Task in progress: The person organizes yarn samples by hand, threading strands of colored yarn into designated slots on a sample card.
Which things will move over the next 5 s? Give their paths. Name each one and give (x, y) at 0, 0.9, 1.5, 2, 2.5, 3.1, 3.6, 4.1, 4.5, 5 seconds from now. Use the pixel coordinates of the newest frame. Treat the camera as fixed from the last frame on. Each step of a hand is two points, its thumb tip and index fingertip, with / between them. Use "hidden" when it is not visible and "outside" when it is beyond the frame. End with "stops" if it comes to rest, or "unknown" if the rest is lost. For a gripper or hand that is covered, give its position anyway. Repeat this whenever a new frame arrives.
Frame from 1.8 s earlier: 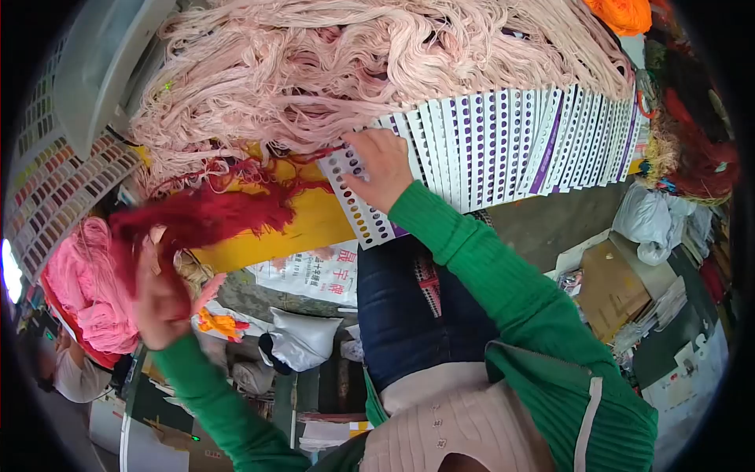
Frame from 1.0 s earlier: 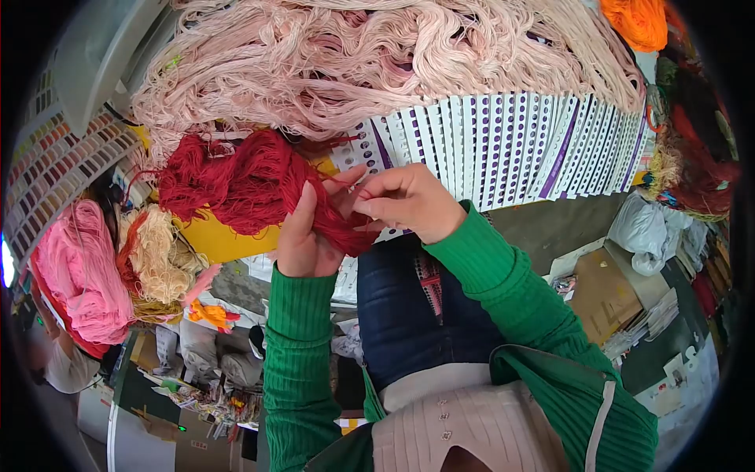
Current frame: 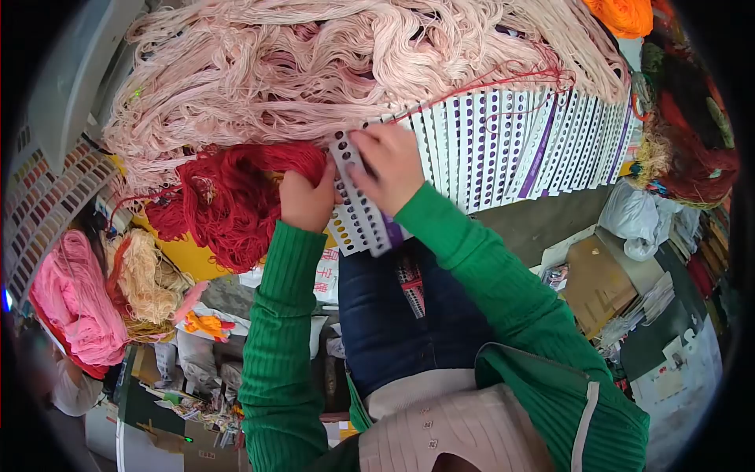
dark red yarn bundle: (236, 198) (179, 230) (240, 210) (239, 205) (212, 203) (249, 182) (246, 179) (222, 206) (235, 193) (240, 189)
white and purple perforated sample card: (363, 194) (364, 204) (338, 158) stops
white and purple perforated sample card: (375, 188) (375, 188) (375, 188) (375, 188) (375, 188) (391, 201) (389, 196) (372, 198) (353, 154) (353, 154)
red yarn strand: (472, 90) (299, 156) hidden hidden hidden hidden hidden hidden hidden hidden
red yarn strand: hidden hidden hidden (341, 183) (529, 92) (477, 96) (472, 106) (321, 152) hidden hidden
left hand: (339, 163)/(336, 177) (89, 263)/(97, 248) (282, 195)/(334, 182) (247, 204)/(257, 210) (282, 185)/(298, 178) (356, 145)/(358, 166) (356, 162)/(353, 149) (243, 223)/(275, 209) (287, 186)/(337, 174) (329, 188)/(338, 169)
right hand: (360, 168)/(358, 142) (351, 178)/(348, 138) (337, 206)/(332, 213) (401, 162)/(390, 159) (454, 128)/(452, 119) (375, 173)/(369, 143) (376, 155)/(373, 133) (372, 172)/(374, 150) (352, 200)/(347, 204) (354, 195)/(347, 198)

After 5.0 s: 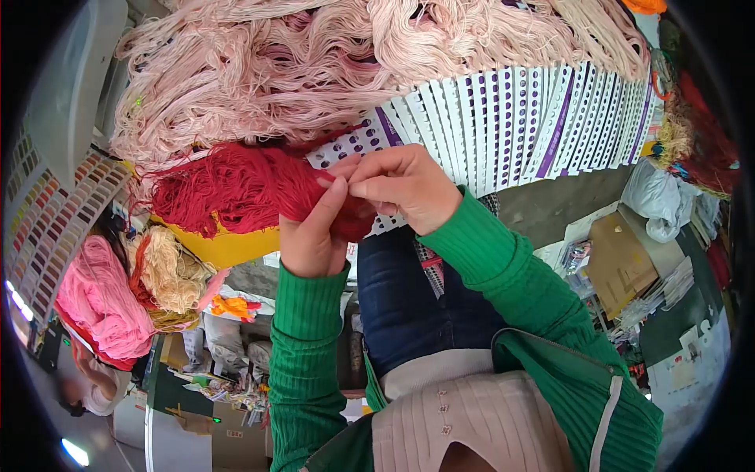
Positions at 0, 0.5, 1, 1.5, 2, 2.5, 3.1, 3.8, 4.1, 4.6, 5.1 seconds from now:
dark red yarn bundle: (245, 189) (250, 184) (251, 184) (224, 198) (259, 168) (263, 164) (236, 203) (278, 189) (277, 187) (234, 195) (271, 156)
white and purple perforated sample card: (380, 130) (380, 130) (380, 130) (380, 130) (414, 170) (417, 173) (408, 177) (395, 136) stops
white and purple perforated sample card: hidden hidden hidden (438, 196) (438, 196) (438, 196) (438, 196) (438, 196) (438, 196) (438, 196) (427, 167)
red yarn strand: hidden hidden (373, 177) (448, 115) (500, 77) (503, 99) (340, 132) hidden hidden hidden hidden
red yarn strand: hidden hidden hidden hidden hidden hidden hidden hidden hidden (476, 126) (521, 77)
left hand: (334, 181)/(343, 159) (330, 184)/(340, 166) (286, 195)/(288, 188) (285, 172)/(296, 161) (382, 127)/(384, 141) (378, 141)/(386, 126) (207, 233)/(237, 212) (365, 183)/(368, 164) (366, 180)/(367, 168) (179, 246)/(172, 229) (411, 126)/(407, 127)
right hand: (360, 187)/(353, 189) (363, 180)/(357, 187) (394, 153)/(387, 139) (489, 117)/(484, 107) (399, 154)/(396, 121) (408, 139)/(403, 125) (397, 147)/(399, 122) (395, 187)/(387, 188) (392, 192)/(385, 190) (627, 148)/(627, 133) (428, 113)/(429, 108)

